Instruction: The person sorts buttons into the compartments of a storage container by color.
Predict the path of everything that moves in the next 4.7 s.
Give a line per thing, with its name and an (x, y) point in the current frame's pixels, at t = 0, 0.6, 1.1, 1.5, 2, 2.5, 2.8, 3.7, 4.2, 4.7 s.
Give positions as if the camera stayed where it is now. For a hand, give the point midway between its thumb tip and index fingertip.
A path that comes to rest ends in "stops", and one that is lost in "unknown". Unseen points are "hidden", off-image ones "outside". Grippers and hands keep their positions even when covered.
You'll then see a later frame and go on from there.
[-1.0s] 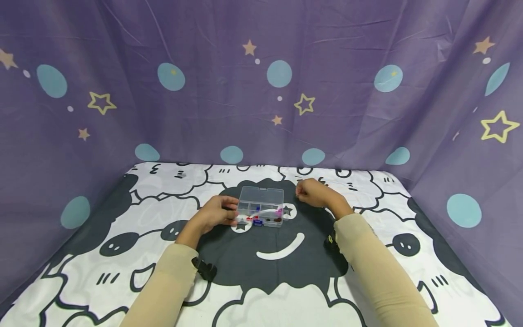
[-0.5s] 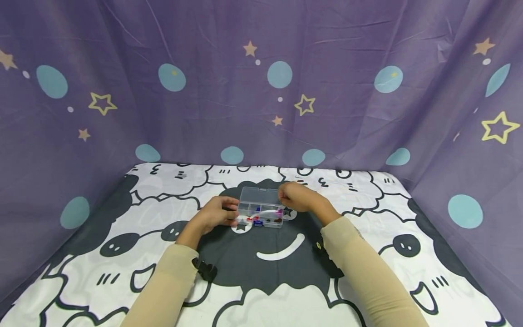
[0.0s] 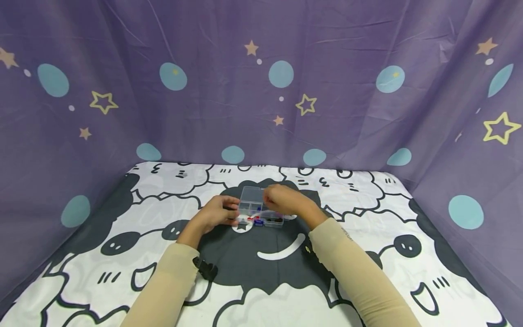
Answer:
small button: (265, 202) (250, 204) (250, 205) hidden hidden hidden hidden hidden hidden hidden
small button: hidden hidden hidden hidden hidden hidden hidden (322, 211) (320, 208) (306, 202)
right hand: (263, 204) (247, 206) (244, 206) (253, 204) (271, 199) (292, 202) (305, 205) (316, 211) (316, 209) (304, 203)

